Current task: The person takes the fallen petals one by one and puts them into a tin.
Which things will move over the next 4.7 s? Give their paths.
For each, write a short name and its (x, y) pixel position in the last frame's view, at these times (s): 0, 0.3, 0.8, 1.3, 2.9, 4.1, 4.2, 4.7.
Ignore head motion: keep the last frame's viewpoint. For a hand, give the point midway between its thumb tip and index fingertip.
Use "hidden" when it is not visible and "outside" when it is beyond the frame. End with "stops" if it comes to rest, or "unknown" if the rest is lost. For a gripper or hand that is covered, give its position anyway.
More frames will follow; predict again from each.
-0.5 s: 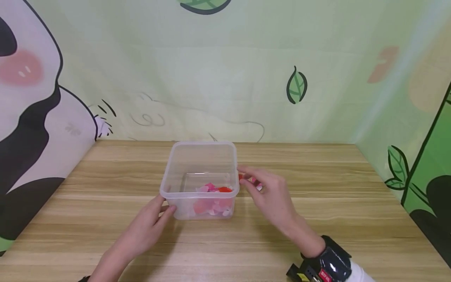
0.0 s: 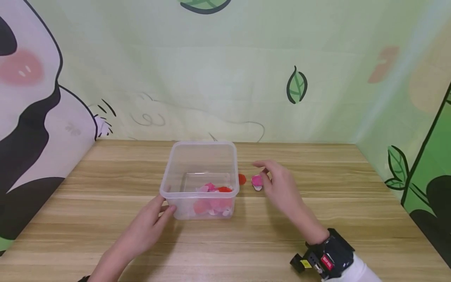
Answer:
magenta petal: (257, 180) (257, 180) (257, 187) (260, 195) (257, 192) (245, 173) (241, 174) (235, 177)
cream white petal: (258, 187) (258, 187) (258, 191) (258, 201) stops
right hand: (252, 167) (255, 175) (253, 186) (253, 195) (251, 190) (244, 172) (242, 174) (234, 178)

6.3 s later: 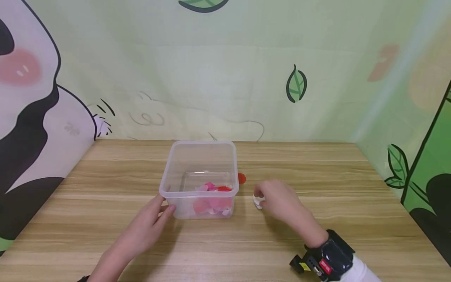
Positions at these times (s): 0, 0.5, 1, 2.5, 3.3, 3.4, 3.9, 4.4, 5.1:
cream white petal: (258, 201) (258, 200) (259, 195) (240, 174) (228, 189) stops
thin pale pink petal: hidden hidden (255, 200) (255, 200) (255, 200) (255, 200) (255, 200) (257, 199) (253, 176)
right hand: (254, 196) (256, 200) (258, 196) (242, 171) (239, 173) (241, 174) (256, 190) (260, 194) (250, 173)

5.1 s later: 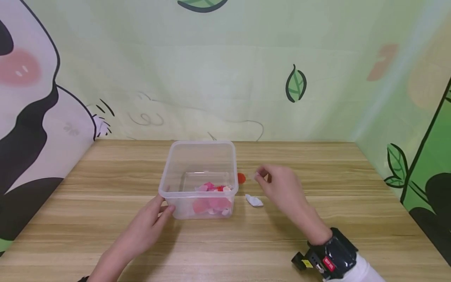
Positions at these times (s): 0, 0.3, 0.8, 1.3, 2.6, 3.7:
thin pale pink petal: (252, 176) (246, 175) (239, 180) (230, 185) hidden hidden
bluish white petal: (254, 201) (254, 201) (254, 201) hidden (253, 202) (243, 172)
right hand: (250, 173) (246, 172) (238, 177) (230, 179) (251, 202) (243, 174)

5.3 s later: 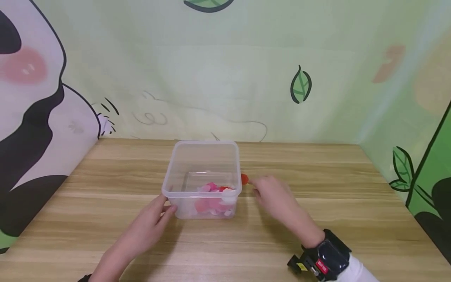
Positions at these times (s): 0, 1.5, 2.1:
red petal: (245, 179) (252, 196) hidden

